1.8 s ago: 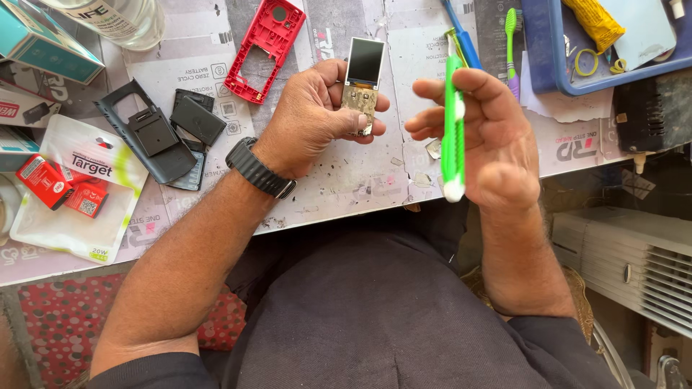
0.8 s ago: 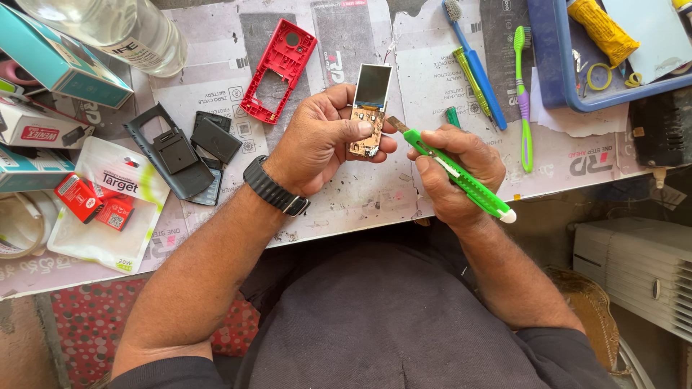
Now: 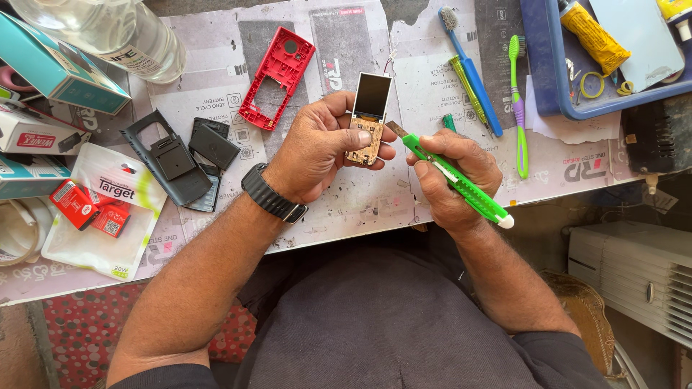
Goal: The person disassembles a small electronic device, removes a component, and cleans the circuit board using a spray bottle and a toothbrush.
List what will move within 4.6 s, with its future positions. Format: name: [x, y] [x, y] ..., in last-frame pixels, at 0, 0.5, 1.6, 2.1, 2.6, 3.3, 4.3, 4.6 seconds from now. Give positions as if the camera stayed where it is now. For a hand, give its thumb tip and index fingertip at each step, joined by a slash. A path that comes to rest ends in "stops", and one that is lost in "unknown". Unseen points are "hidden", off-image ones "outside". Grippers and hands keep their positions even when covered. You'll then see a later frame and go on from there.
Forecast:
green utility knife: [453, 177] [454, 179] [454, 176] [464, 172] [464, 171] [464, 172] [463, 178] [450, 201]
left hand: [368, 132]/[380, 105] [368, 135]/[380, 107] [370, 139]/[383, 116] [371, 133]/[382, 117] [372, 136]/[382, 119] [372, 137]/[383, 122] [368, 132]/[376, 116] [363, 129]/[371, 118]
right hand: [422, 161]/[425, 139] [420, 161]/[425, 141] [422, 168]/[419, 142] [412, 147]/[416, 135] [410, 148]/[418, 137] [410, 147]/[414, 137] [409, 157]/[416, 144] [394, 171]/[404, 162]

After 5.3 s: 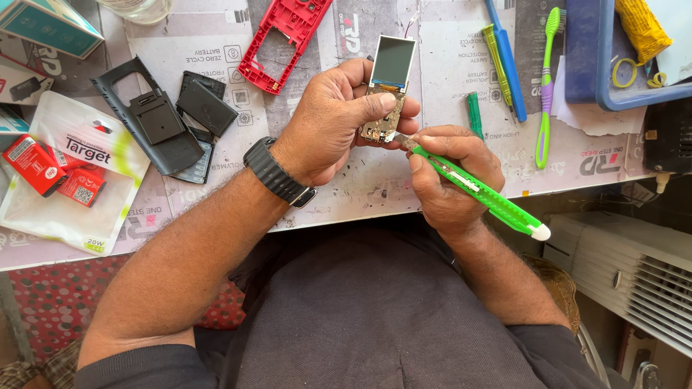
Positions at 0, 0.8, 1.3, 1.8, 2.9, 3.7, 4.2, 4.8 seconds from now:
phone circuit board with screen: [387, 89] [387, 88] [391, 76] [389, 69] [393, 74] [377, 55] [371, 51] [377, 49]
green utility knife: [476, 189] [477, 182] [483, 177] [503, 181] [480, 174] [427, 53] stops
white keypad membrane sheet: [381, 118] [381, 117] [387, 106] [386, 99] [387, 94] [378, 78] [375, 77] [380, 72]
left hand: [389, 95]/[397, 82] [390, 94]/[401, 81] [393, 88]/[403, 68] [393, 77]/[406, 59] [397, 113]/[407, 69] [390, 96]/[391, 49] [377, 94]/[380, 40] [375, 96]/[393, 33]
right hand: [414, 152]/[429, 141] [412, 144]/[430, 133] [416, 139]/[437, 124] [417, 132]/[431, 115] [413, 136]/[430, 124] [400, 110]/[406, 111] [389, 101]/[397, 97] [388, 80]/[392, 86]

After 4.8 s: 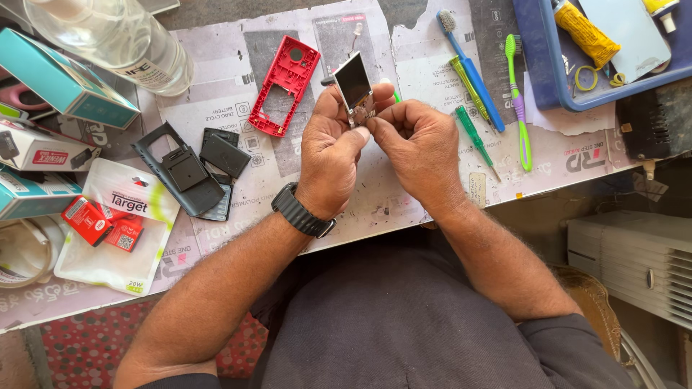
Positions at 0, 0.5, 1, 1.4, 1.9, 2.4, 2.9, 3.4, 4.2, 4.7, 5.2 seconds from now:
left hand: [362, 133]/[368, 84] [359, 116]/[371, 88] [358, 114]/[373, 91] [358, 113]/[373, 86] [363, 115]/[378, 88] [366, 119]/[381, 93] [362, 115]/[380, 92] [361, 114]/[376, 98] [363, 115]/[383, 88] [364, 113]/[382, 85] [358, 108]/[377, 85]
right hand: [371, 120]/[376, 124] [371, 123]/[384, 130] [365, 128]/[377, 135] [367, 126]/[379, 130] [369, 121]/[381, 117] [374, 121]/[395, 97] [371, 123]/[396, 101] [369, 124]/[390, 106] [373, 118]/[380, 104] [373, 120]/[380, 102] [368, 119]/[376, 108]

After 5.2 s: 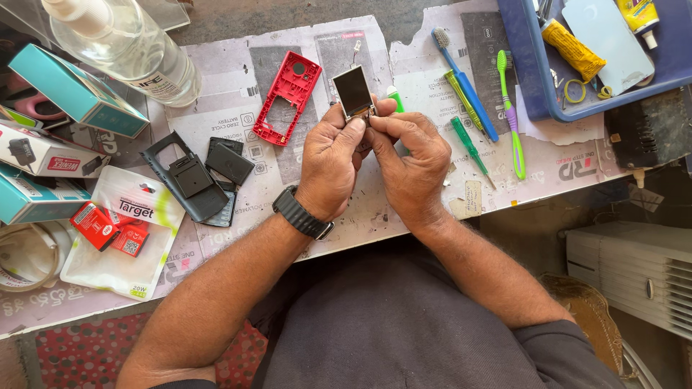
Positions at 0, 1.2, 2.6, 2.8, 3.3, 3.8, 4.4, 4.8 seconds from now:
phone circuit board with screen: [356, 105] [368, 108] [370, 111] [369, 111] [367, 111] [366, 112] [364, 116] [346, 104]
white keypad membrane sheet: [365, 118] [372, 121] [376, 123] [375, 123] [374, 123] [369, 134] [366, 141] [350, 132]
left hand: [357, 120]/[375, 99] [368, 127]/[386, 98] [369, 126]/[384, 110] [366, 126]/[384, 112] [366, 125]/[382, 113] [361, 124]/[379, 109] [350, 113]/[376, 110] [343, 92]/[364, 95]
right hand: [367, 130]/[374, 119] [374, 129]/[382, 120] [379, 128]/[386, 131] [379, 129]/[386, 132] [377, 129]/[385, 130] [375, 131]/[383, 131] [373, 137]/[380, 135] [356, 128]/[359, 128]

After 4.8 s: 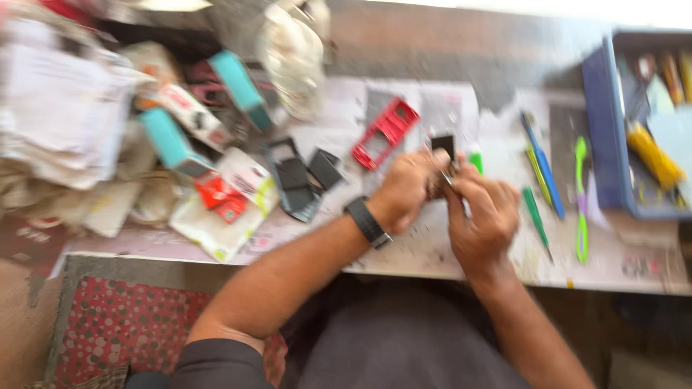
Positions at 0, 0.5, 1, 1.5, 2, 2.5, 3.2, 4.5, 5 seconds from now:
phone circuit board with screen: [444, 159] [446, 157] [450, 161] [454, 163] [458, 167] [454, 173] [455, 177] stops
white keypad membrane sheet: [446, 180] [445, 178] [449, 181] [451, 184] [454, 187] [456, 189] [451, 193] stops
left hand: [442, 149]/[458, 156] [447, 149]/[468, 155] [448, 154]/[469, 159] [454, 160]/[473, 163] [458, 164]/[479, 166] [453, 164]/[471, 172] [453, 161]/[471, 177] [451, 161]/[469, 181] [451, 176]/[468, 180]
right hand: [450, 178]/[455, 178] [440, 188]/[456, 173] [448, 182]/[461, 171] [450, 184]/[458, 176] [454, 186]/[462, 179] [463, 191]/[467, 190] [453, 193]/[460, 194] [448, 199]/[460, 201] [449, 197]/[462, 197]

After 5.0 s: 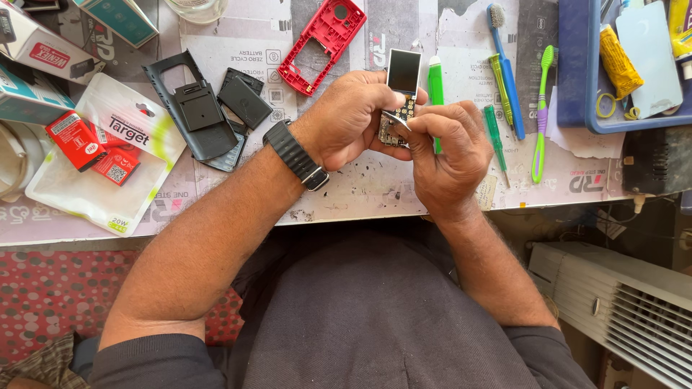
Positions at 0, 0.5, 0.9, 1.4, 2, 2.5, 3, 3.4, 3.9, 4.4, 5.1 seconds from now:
white keypad membrane sheet: [397, 121] [401, 125] [403, 131] [401, 142] [399, 149] [402, 157] [402, 151] [399, 156] [401, 170] [395, 174] [441, 188]
left hand: [399, 92]/[419, 96] [400, 104]/[415, 101] [405, 103]/[419, 106] [404, 112]/[424, 108] [406, 111]/[425, 108] [404, 111]/[425, 105] [402, 123]/[421, 108] [404, 122]/[418, 116] [403, 126]/[422, 114] [403, 127]/[425, 111] [385, 121]/[413, 103]
right hand: [396, 121]/[414, 123] [395, 135]/[410, 118] [400, 132]/[410, 128] [406, 138]/[411, 142] [402, 142]/[413, 148] [409, 140]/[413, 151] [400, 146]/[415, 143] [404, 144]/[411, 153] [411, 157]/[413, 167] [405, 164]/[408, 173] [436, 193]/[447, 182]

